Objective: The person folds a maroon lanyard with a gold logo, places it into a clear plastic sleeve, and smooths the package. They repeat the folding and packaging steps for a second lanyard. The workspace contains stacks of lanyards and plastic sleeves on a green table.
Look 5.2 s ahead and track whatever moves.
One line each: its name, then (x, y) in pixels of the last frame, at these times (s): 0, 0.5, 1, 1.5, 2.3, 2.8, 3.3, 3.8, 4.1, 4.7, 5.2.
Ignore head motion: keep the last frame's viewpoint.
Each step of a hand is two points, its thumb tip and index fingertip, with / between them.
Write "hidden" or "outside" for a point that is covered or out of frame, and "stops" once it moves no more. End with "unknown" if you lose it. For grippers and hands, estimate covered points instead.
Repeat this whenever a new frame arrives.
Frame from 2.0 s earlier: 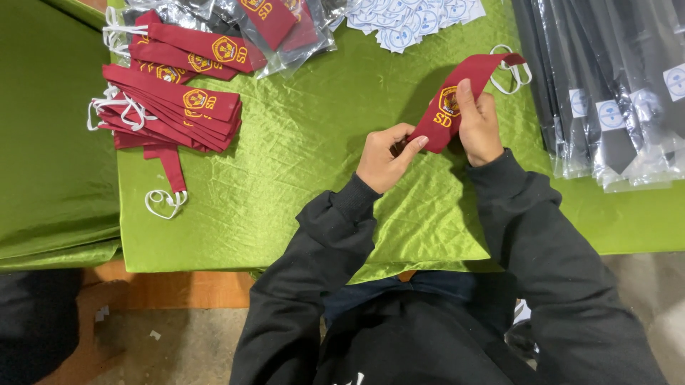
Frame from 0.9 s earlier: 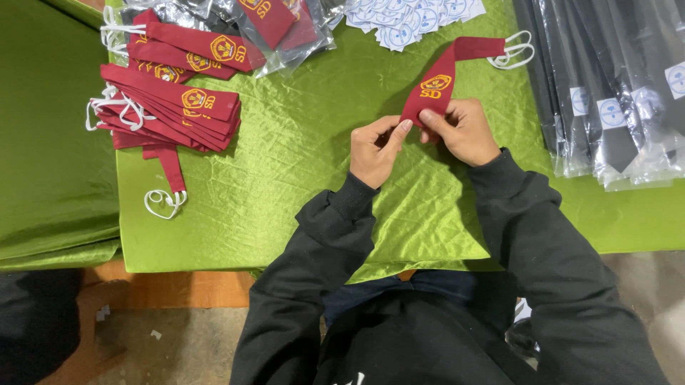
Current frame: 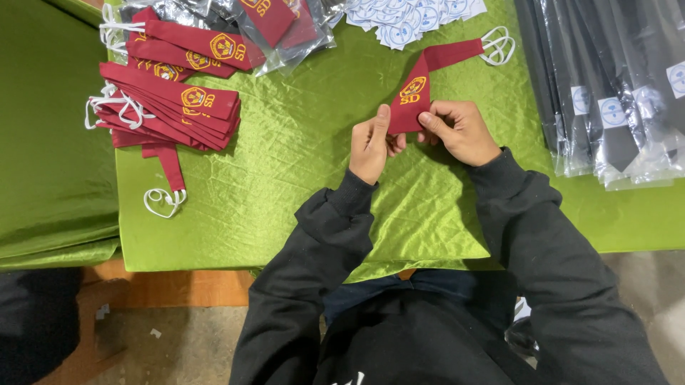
maroon tie-shaped lanyard with gold logo: (420, 75) (450, 86) (452, 89) stops
left hand: (384, 108)/(408, 138) (424, 142)/(421, 96) (423, 144)/(424, 104) (419, 141)/(422, 105) (420, 139)/(425, 107) (417, 140)/(424, 106) (421, 141)/(429, 110) (415, 140)/(421, 106) (415, 142)/(423, 111) stops
right hand: (418, 114)/(423, 134) (429, 104)/(427, 102) (413, 135)/(418, 111) (413, 130)/(419, 109) (419, 118)/(426, 106) (419, 132)/(426, 108) (452, 86)/(445, 92) (415, 134)/(420, 109) (437, 98)/(431, 98) (415, 137)/(423, 110) (425, 111)/(427, 102)

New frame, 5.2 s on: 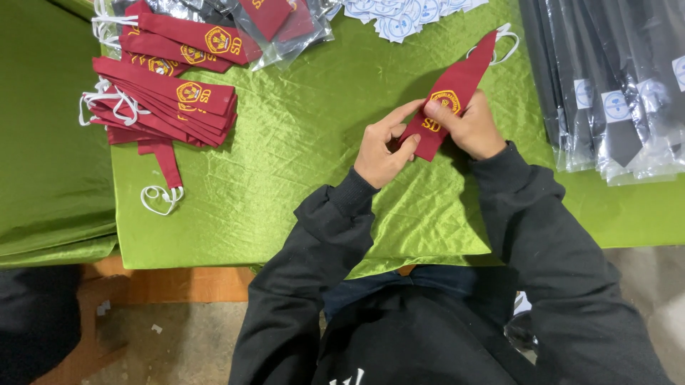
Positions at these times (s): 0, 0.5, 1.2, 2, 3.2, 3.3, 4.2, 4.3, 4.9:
maroon tie-shaped lanyard with gold logo: (456, 86) (460, 89) (423, 132) (384, 122) (430, 151) (430, 153) (422, 158) stops
left hand: (415, 137)/(426, 102) (419, 136)/(425, 103) (423, 131)/(417, 129) (341, 86)/(335, 75) (417, 121)/(420, 107) (416, 122)/(423, 114) (419, 118)/(404, 104) (420, 123)/(414, 117) (420, 129)/(418, 128)
right hand: (425, 104)/(428, 95) (457, 75)/(450, 85) (406, 170)/(402, 156) (417, 156)/(420, 158) (415, 119)/(421, 94) (416, 116)/(419, 91) (424, 117)/(418, 118) (424, 118)/(419, 118) (420, 110)/(418, 113)

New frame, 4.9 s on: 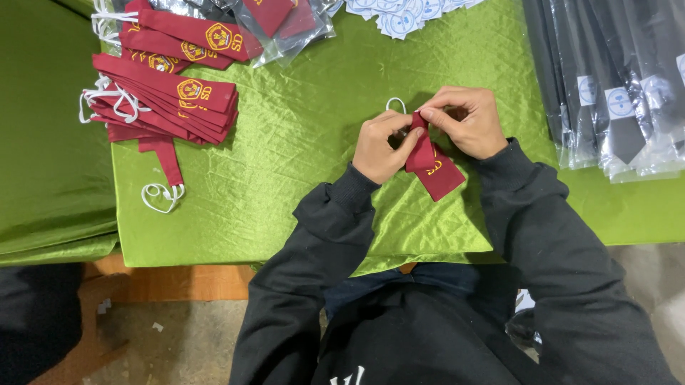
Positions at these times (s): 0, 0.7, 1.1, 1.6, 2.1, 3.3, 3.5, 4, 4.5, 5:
maroon tie-shaped lanyard with gold logo: (426, 157) (431, 138) (415, 128) (413, 119) (413, 119) (424, 120) (425, 121) (422, 127) (424, 128) (434, 118)
left hand: (422, 128)/(420, 127) (420, 119)/(423, 129) (418, 116)/(434, 111) (416, 116)/(423, 114) (414, 119)/(413, 108) (421, 139)/(414, 132) (421, 140)/(416, 137) (423, 139)/(419, 138) (425, 140)/(422, 137) (432, 149)/(427, 154)
right hand: (421, 109)/(420, 112) (442, 63)/(440, 69) (422, 49)/(419, 54) (428, 35)/(430, 52) (433, 36)/(433, 47) (436, 34)/(435, 41) (437, 34)/(436, 41) (435, 36)/(441, 55) (417, 58)/(429, 63) (436, 40)/(440, 51)

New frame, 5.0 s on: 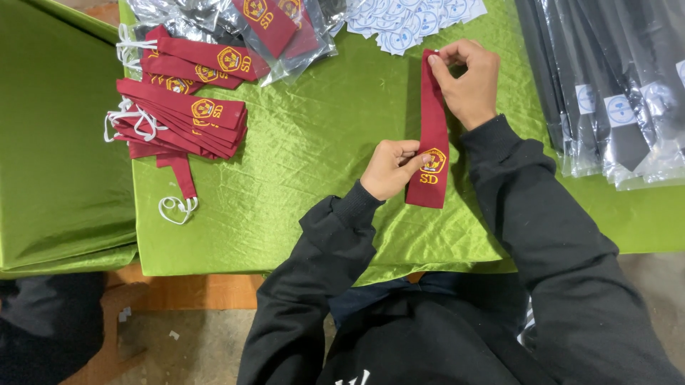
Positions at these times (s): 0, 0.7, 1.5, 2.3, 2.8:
left hand: (432, 158)/(428, 164) (429, 149)/(426, 154) (425, 151)/(428, 146) (425, 152)/(396, 167) (425, 149)/(429, 128)
right hand: (433, 55)/(437, 65) (433, 57)/(438, 65) (432, 54)/(439, 63) (420, 67)/(434, 69) (420, 56)/(435, 64)

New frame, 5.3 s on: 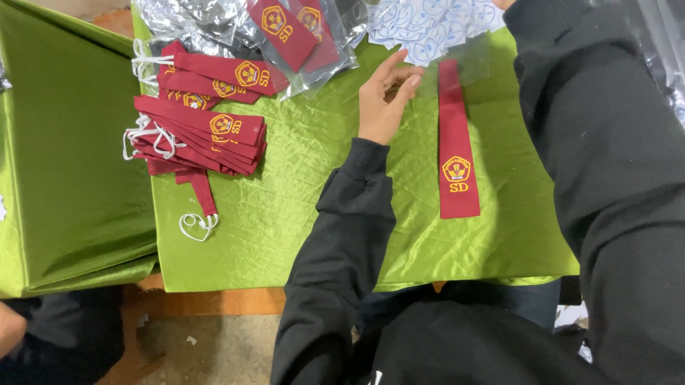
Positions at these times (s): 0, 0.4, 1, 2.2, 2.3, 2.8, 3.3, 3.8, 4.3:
clear plastic sleeve: hidden (421, 48) (415, 50) (427, 62) (427, 61) (424, 63) stops
left hand: (415, 77)/(408, 51) (394, 72)/(379, 50) (387, 67)/(369, 47) (405, 80)/(391, 50) (404, 81)/(393, 49) (403, 84)/(402, 50) (435, 97)/(407, 54) (432, 95)/(402, 53) (433, 94)/(409, 56)

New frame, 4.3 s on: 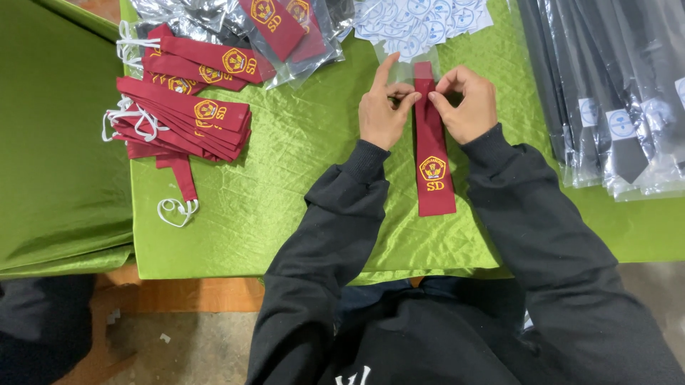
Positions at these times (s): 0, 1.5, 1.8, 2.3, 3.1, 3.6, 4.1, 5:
maroon tie-shaped lanyard with gold logo: (430, 139) (426, 139) (426, 135) (426, 132) (423, 127) stops
clear plastic sleeve: (409, 64) (411, 66) (409, 64) (406, 62) (397, 56) (400, 54) (402, 61) (411, 68)
left hand: (418, 92)/(397, 54) (414, 89)/(391, 49) (416, 87)/(411, 66) (413, 90)/(413, 80) (411, 92)/(399, 70) (380, 82)/(375, 68) (380, 79)/(374, 53) (407, 101)/(395, 83)
right hand: (432, 91)/(440, 92) (423, 93)/(439, 96) (426, 97)/(441, 101) (423, 95)/(444, 101) (424, 99)/(442, 102) (422, 99)/(441, 104) (418, 100)/(438, 109) (434, 102)/(438, 92)

